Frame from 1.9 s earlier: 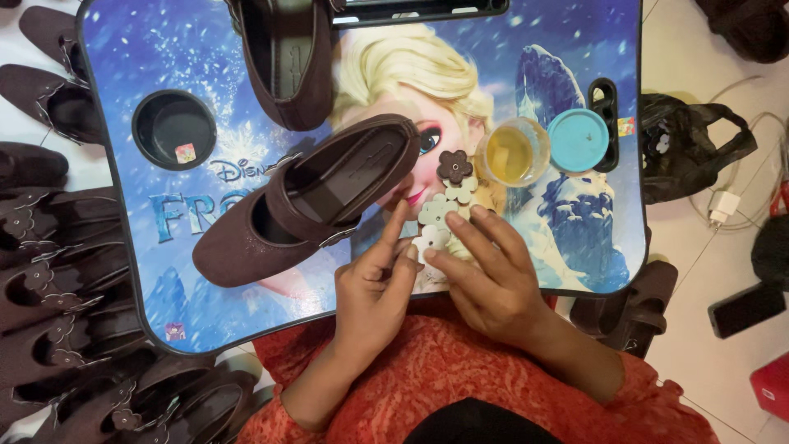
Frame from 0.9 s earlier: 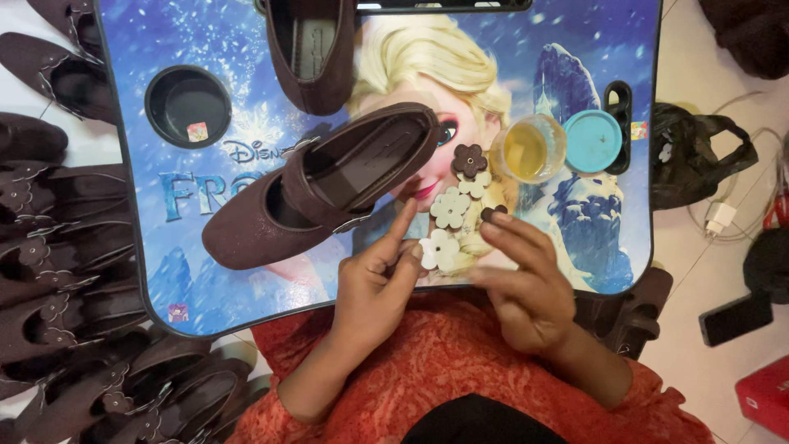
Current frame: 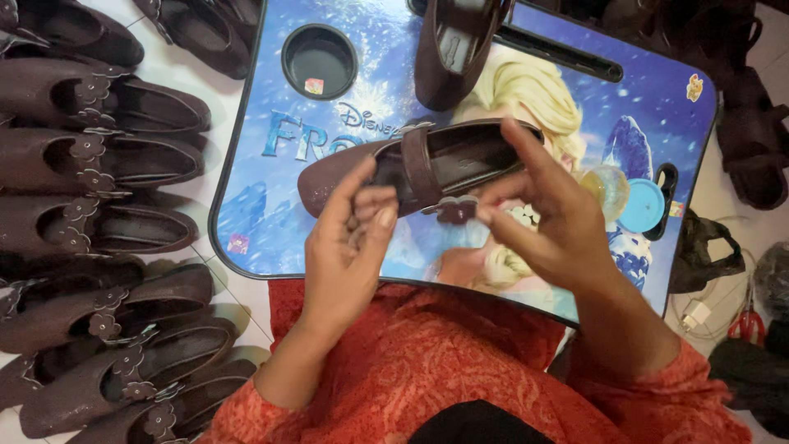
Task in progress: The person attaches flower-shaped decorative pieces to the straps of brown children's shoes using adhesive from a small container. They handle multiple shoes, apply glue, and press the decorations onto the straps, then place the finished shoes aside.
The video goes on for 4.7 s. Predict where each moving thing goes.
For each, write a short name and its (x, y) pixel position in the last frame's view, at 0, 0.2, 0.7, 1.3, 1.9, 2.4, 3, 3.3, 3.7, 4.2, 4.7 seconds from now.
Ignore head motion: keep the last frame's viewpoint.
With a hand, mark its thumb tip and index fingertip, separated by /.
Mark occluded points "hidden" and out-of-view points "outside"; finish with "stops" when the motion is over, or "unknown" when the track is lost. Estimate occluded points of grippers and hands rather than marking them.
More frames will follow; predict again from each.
brown flower decoration with white back: (455, 211) (441, 202) (439, 194) (437, 194) (428, 173) (427, 173) (430, 176) (423, 179) (433, 186) (424, 192) (425, 192)
left hand: (389, 216)/(375, 170) (396, 202)/(373, 148) (424, 204)/(394, 139) (424, 209)/(392, 138) (412, 182)/(383, 114) (413, 177)/(386, 111) (402, 169)/(387, 114) (422, 181)/(392, 115) (457, 187)/(421, 119) (471, 199)/(458, 154) (606, 232)/(614, 209)
right hand: (486, 221)/(512, 125) (458, 207)/(464, 108) (458, 203)/(431, 110) (453, 204)/(424, 113) (425, 171)/(446, 78) (427, 179)/(460, 65) (415, 182)/(436, 61) (463, 185)/(519, 63) (563, 226)/(666, 159) (649, 220)/(680, 191) (630, 207)/(665, 179)

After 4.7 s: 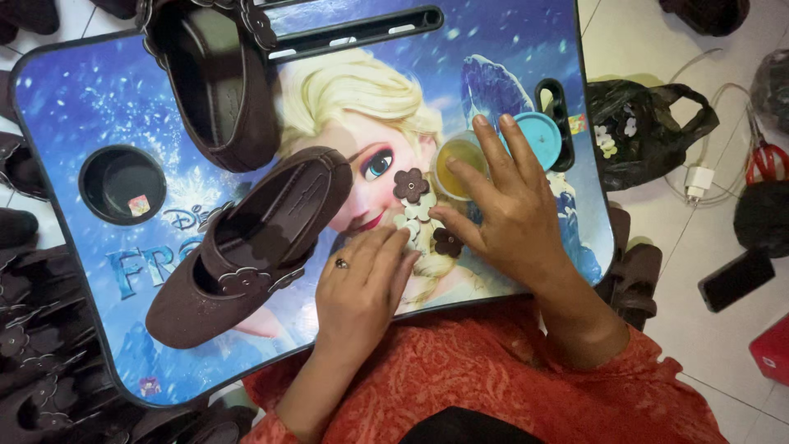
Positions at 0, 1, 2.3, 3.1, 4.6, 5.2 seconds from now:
brown strap shoe: (253, 244) (253, 244) (253, 244) (253, 244) (262, 270) (265, 269)
brown flower decoration with white back: (412, 229) (401, 237) (399, 263) (290, 320) (288, 286) (288, 288)
left hand: (412, 258)/(399, 236) (388, 265)/(369, 221) (351, 289)/(336, 242) (192, 373)/(203, 347) (85, 410)/(51, 335) (137, 414)/(57, 332)
right hand: (434, 210)/(453, 162) (447, 281)/(448, 259) (404, 293)/(371, 285) (297, 364)/(256, 324) (154, 369)/(96, 262) (163, 376)/(110, 269)

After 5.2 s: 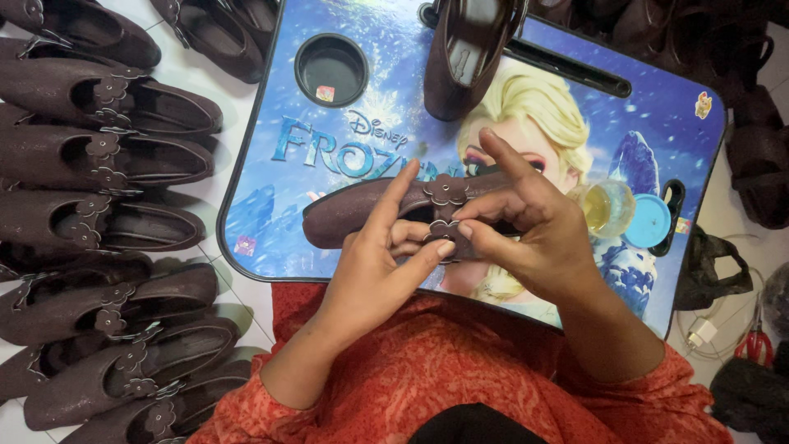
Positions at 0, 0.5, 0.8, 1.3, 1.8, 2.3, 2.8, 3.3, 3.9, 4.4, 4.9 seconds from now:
brown strap shoe: (425, 210) (423, 207) (423, 208) (424, 210) (423, 211) (425, 214) (421, 210) (430, 190) (432, 178) (430, 174) (428, 181)
brown flower decoration with white back: (445, 233) (444, 233) (445, 227) (446, 225) (446, 226) (447, 233) (443, 232) (450, 162) (436, 145) (426, 142) (436, 149)
left hand: (444, 248)/(409, 159) (440, 243)/(407, 159) (442, 237)/(407, 152) (443, 234)/(411, 150) (443, 236)/(411, 151) (442, 245)/(419, 160) (443, 233)/(417, 151) (446, 180)/(425, 112) (439, 154)/(397, 76) (431, 150)/(386, 77) (432, 148)/(392, 79)
right hand: (467, 232)/(488, 137) (484, 229)/(529, 136) (469, 242)/(517, 159) (465, 242)/(509, 160) (463, 244)/(503, 164) (478, 221)/(535, 161) (453, 220)/(455, 194) (490, 212)/(610, 146) (435, 185)/(537, 97) (388, 238)/(490, 201) (410, 246)/(512, 230)

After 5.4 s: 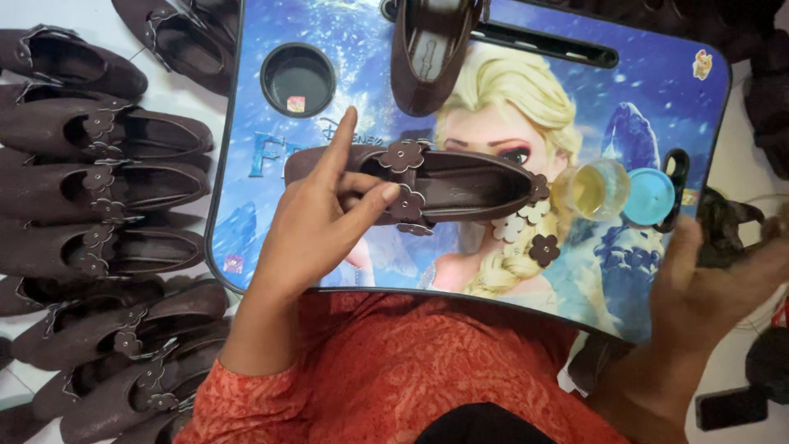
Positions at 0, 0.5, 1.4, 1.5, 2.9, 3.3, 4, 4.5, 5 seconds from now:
brown strap shoe: (411, 183) (394, 187) (376, 175) (374, 173) (283, 186) (241, 181) (259, 171) (272, 172) (272, 37)
brown flower decoration with white back: (406, 202) (396, 206) (373, 197) (369, 195) (258, 171) (247, 165) (230, 155) (243, 155) outside
brown flower decoration with white back: (403, 157) (394, 161) (374, 154) (372, 152) (305, 165) (255, 157) (281, 148) (293, 145) outside
left hand: (391, 195)/(345, 109) (391, 213)/(350, 123) (369, 204)/(324, 107) (364, 207)/(319, 114) (237, 113)/(204, 44) (248, 183)/(151, 116) (244, 185)/(111, 132) (267, 206)/(144, 134) (224, 74)/outside
right hand: (657, 236)/(784, 218) (403, 251)/(465, 180) (372, 235)/(413, 150) (385, 240)/(413, 167) (383, 238)/(449, 151) (280, 184)/(268, 121) (302, 185)/(376, 100) (344, 228)/(404, 184) (506, 250)/(626, 242)

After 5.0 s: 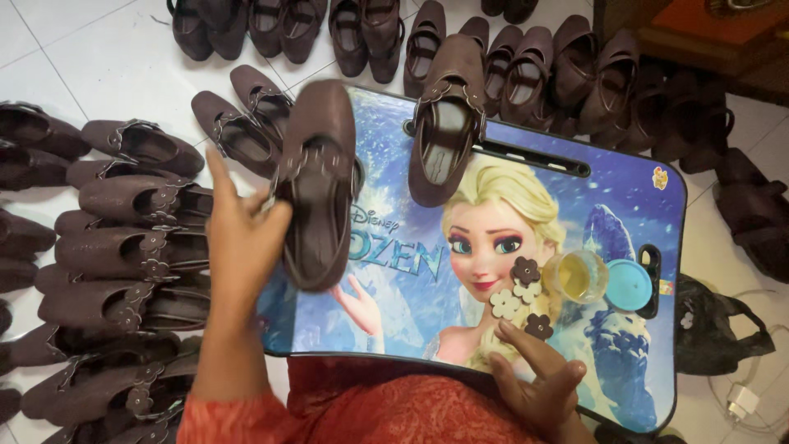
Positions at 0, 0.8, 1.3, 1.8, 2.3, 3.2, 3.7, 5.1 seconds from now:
brown strap shoe: (318, 185) (380, 90) (399, 85) (399, 85) (384, 77) (398, 78) (98, 135) outside
brown strap shoe: (446, 120) (446, 120) (446, 120) (446, 120) (446, 120) (455, 110) (202, 129) outside
brown flower decoration with white back: (296, 158) (373, 55) (391, 52) (391, 52) (371, 53) (382, 62) (61, 127) hidden
brown flower decoration with white back: (337, 160) (400, 62) (419, 56) (419, 56) (401, 56) (412, 63) (118, 114) hidden
left hand: (279, 207)/(201, 153) (354, 98)/(305, 39) (338, 78)/(330, 69) (283, 104)/(262, 88) (446, 117)/(403, 124) (426, 103)/(418, 111) (157, 151)/(137, 173) outside
right hand: (494, 355)/(583, 363) (495, 311)/(562, 297) (516, 310)/(590, 299) (568, 323)/(576, 317) (546, 316)/(619, 312) (552, 313)/(623, 304) (551, 314)/(622, 299) (309, 326)/(306, 315)

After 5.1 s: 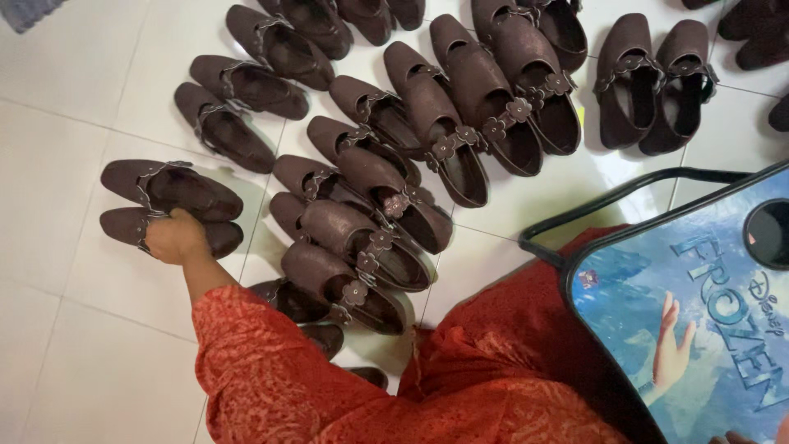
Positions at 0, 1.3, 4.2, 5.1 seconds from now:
left hand: (169, 201)/(173, 217) (680, 339)/(657, 317) outside (774, 302)/(777, 254)
right hand: (680, 407)/(718, 412) outside outside outside

